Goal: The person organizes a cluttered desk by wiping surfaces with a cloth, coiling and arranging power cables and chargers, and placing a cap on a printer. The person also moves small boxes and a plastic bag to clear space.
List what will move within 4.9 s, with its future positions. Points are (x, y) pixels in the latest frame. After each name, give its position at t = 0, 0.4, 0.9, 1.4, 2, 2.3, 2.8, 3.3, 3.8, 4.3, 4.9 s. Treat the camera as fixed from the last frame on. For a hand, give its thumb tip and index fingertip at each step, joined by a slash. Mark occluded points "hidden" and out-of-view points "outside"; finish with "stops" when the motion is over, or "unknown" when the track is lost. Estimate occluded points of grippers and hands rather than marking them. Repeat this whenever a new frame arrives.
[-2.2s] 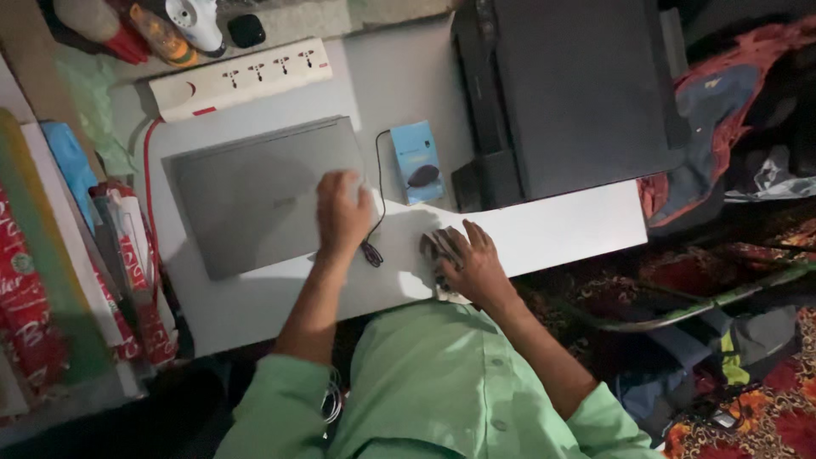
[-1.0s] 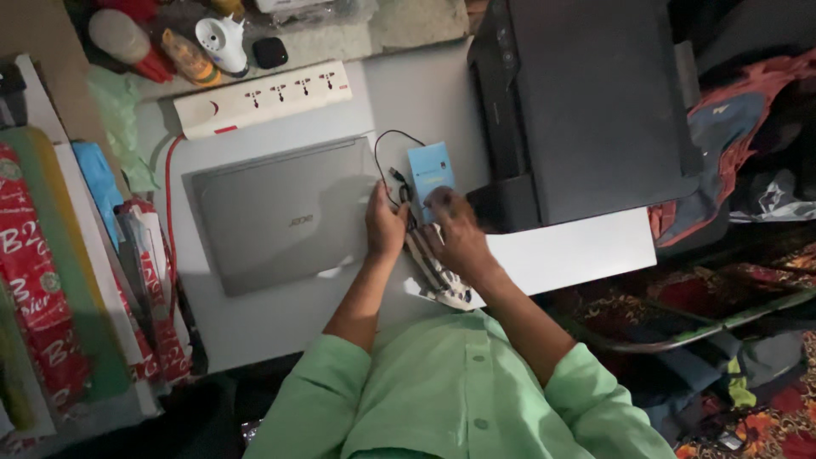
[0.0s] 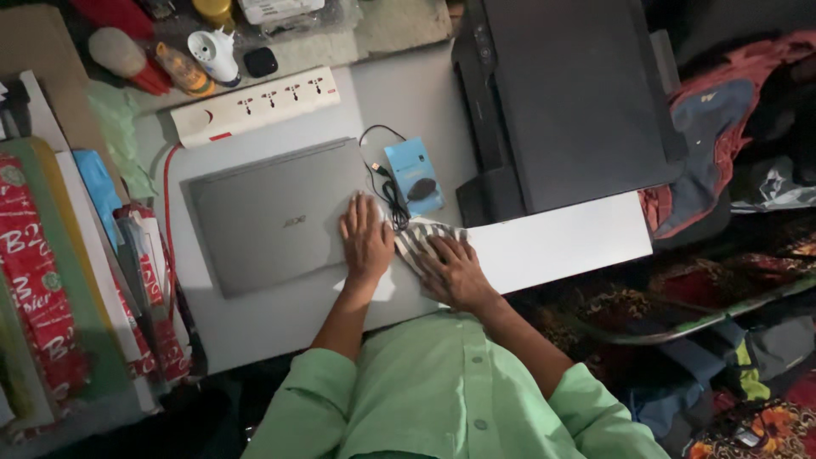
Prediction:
striped cleaning cloth: (425, 245) (431, 244) (444, 252) (509, 262) stops
black laptop charger with cables: hidden hidden hidden (801, 417) (801, 417) (801, 417) outside outside (730, 447) (510, 307) (342, 341)
left hand: (388, 224)/(371, 198) (380, 223)/(363, 198) (456, 284)/(454, 257) (662, 359)/(672, 356) outside outside (783, 386)/(787, 383) outside outside (527, 311)/(514, 294) (410, 324)/(408, 307)
right hand: (425, 283)/(419, 252) (436, 286)/(429, 257) (513, 294)/(516, 283) (760, 418)/(740, 424) outside outside outside outside outside (672, 322)/(660, 323) (547, 266)/(539, 257)

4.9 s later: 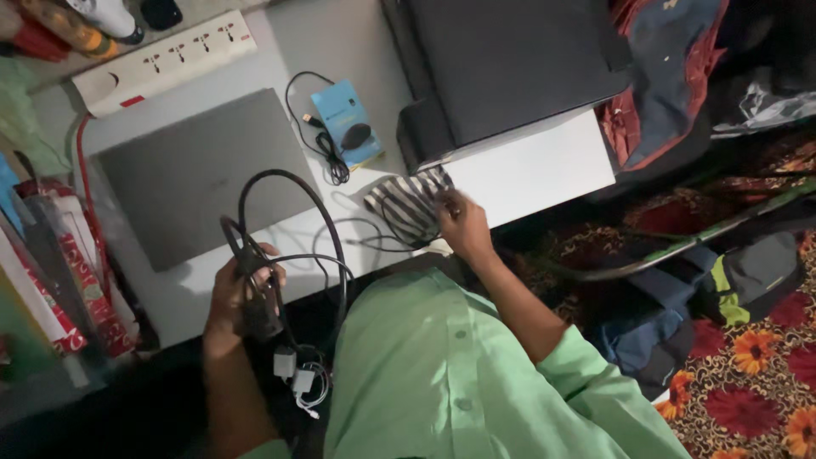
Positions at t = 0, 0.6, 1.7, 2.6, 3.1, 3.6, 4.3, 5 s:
striped cleaning cloth: (411, 208) (569, 210) (540, 276) (581, 296) (620, 313) (624, 280) (577, 270) (586, 275)
black laptop charger with cables: (264, 300) (360, 272) (398, 252) (456, 293) (476, 296) (477, 235) (473, 237) (495, 219)
left hand: (266, 268)/(273, 253) (365, 242)/(360, 232) (451, 222)/(435, 232) (532, 263)/(516, 287) (562, 278)/(559, 230) (548, 283)/(567, 262) (539, 293)/(571, 267) (580, 269)/(588, 257)
right hand: (434, 201)/(433, 193) (585, 219)/(564, 208) (568, 280)/(549, 260) (628, 303)/(583, 263) (653, 317)/(639, 282) (740, 308)/(677, 247) (647, 292)/(613, 254) (612, 314)/(621, 284)

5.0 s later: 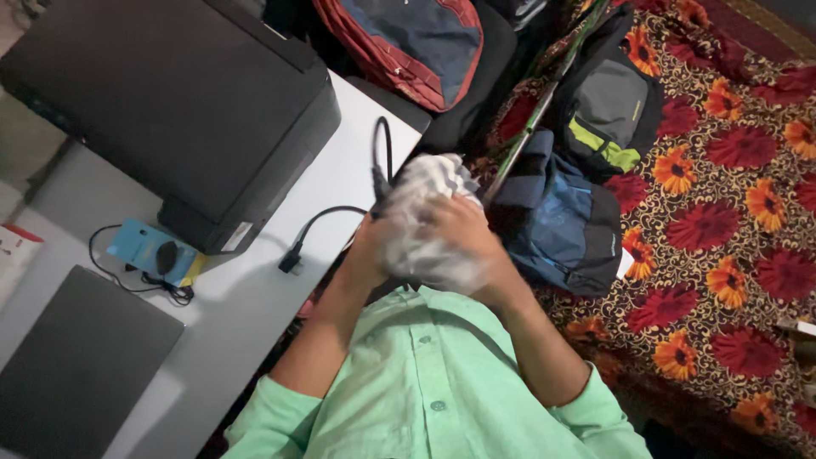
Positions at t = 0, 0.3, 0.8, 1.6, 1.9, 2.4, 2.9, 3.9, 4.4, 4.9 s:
striped cleaning cloth: (431, 223) (406, 215) (507, 202) (438, 199) (461, 187) (457, 176) (568, 129) (604, 153) (485, 184) (536, 153)
black laptop charger with cables: (383, 210) (337, 193) (386, 203) (414, 164) (425, 177) (422, 214) (238, 287) (214, 281) (203, 299) (219, 300)
left hand: (401, 230)/(408, 212) (341, 215)/(387, 191) (403, 195)/(406, 187) (403, 159)/(400, 154) (441, 185)/(414, 151) (441, 225)/(422, 198) (250, 300)/(227, 271) (223, 280)/(200, 277) (450, 227)/(435, 208) (332, 269)/(323, 260)
right hand: (441, 251)/(430, 222) (440, 226)/(486, 193) (508, 186)/(498, 160) (430, 190)/(432, 166) (459, 184)/(467, 167) (478, 153)/(466, 149) (608, 108)/(574, 106) (630, 143)/(603, 128) (475, 180)/(458, 180) (562, 132)/(537, 121)

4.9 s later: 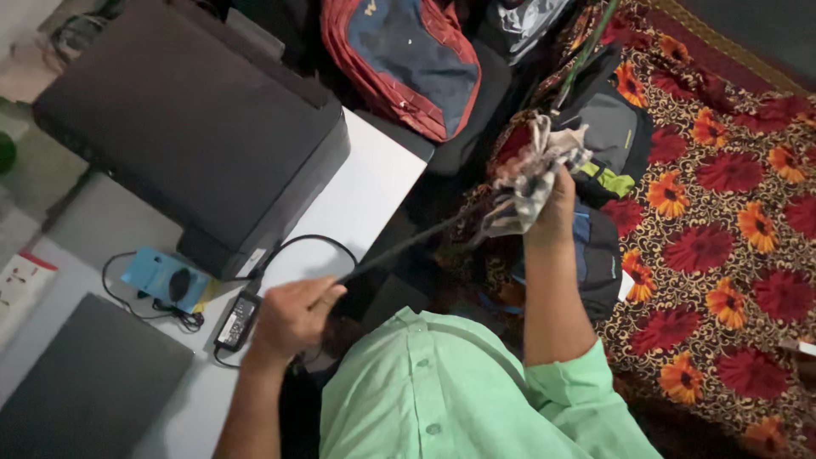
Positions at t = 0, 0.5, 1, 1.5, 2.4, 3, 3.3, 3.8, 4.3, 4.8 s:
striped cleaning cloth: (535, 179) (351, 214) (362, 230) (396, 241) (394, 264) (303, 314) (287, 331) (296, 337) (460, 280) (380, 298)
black laptop charger with cables: (237, 321) (230, 315) (229, 303) (229, 305) (249, 291) (253, 285) (263, 275) (265, 280) (227, 298) (201, 308)
left hand: (344, 291)/(334, 283) (333, 279)/(321, 274) (91, 334)/(124, 330) (72, 321)/(76, 320) (252, 333)/(249, 344) (276, 338)/(274, 337) (293, 343)/(288, 339) (257, 325)/(262, 322) (211, 327)/(218, 334) (326, 315)/(324, 290)
right hand: (559, 159)/(535, 149) (350, 209)/(360, 156) (355, 219)/(340, 183) (373, 238)/(344, 209) (378, 250)/(364, 238) (291, 320)/(283, 321) (285, 334)/(282, 327) (294, 336)/(297, 333) (453, 276)/(445, 274) (390, 296)/(364, 291)

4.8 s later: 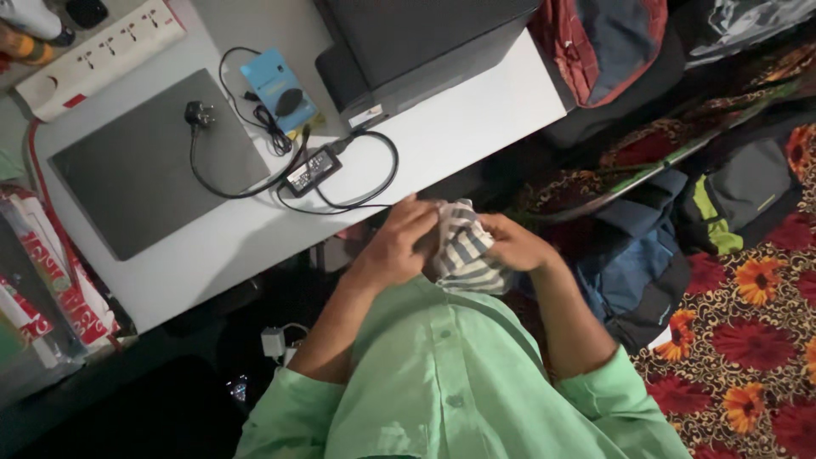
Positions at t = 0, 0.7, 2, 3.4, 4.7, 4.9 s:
striped cleaning cloth: (467, 249) (582, 237) (619, 260) (587, 103) stops
black laptop charger with cables: (312, 171) (337, 173) (358, 192) (397, 206) (369, 187) (378, 189)
left hand: (420, 239)/(432, 215) (297, 171)/(307, 124) (561, 231)/(556, 215) (280, 165)/(343, 180) (368, 199)/(359, 191) (354, 201)/(340, 186)
right hand: (477, 252)/(454, 234) (578, 240)/(552, 221) (572, 241)/(545, 226) (461, 161)/(464, 102) (494, 136)/(463, 153) (531, 134)/(506, 142)

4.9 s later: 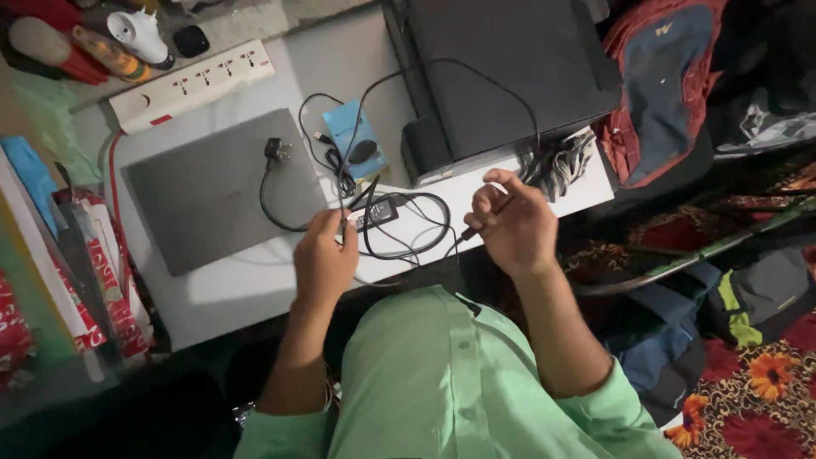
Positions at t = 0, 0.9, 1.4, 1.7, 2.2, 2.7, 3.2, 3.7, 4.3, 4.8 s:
black laptop charger with cables: (375, 213) (363, 205) (351, 191) (348, 189) (370, 175) (369, 179) (363, 184) (365, 191) (376, 194) (345, 194)
left hand: (351, 223)/(341, 208) (479, 261)/(508, 255) (486, 292)/(489, 280) (473, 289)/(482, 286) (512, 260)/(514, 233) (461, 176)/(467, 183) (522, 260)/(529, 266) (510, 221)/(520, 233) (522, 189)/(530, 200) (420, 241)/(396, 219)
right hand: (517, 178)/(495, 182) (516, 281)/(514, 262) (799, 278)/(745, 277) (642, 236)/(614, 229) (603, 293)/(559, 310) (683, 264)/(647, 283) (589, 220)/(594, 202) (502, 268)/(555, 217) (500, 235)/(474, 235) (478, 220)/(458, 209)

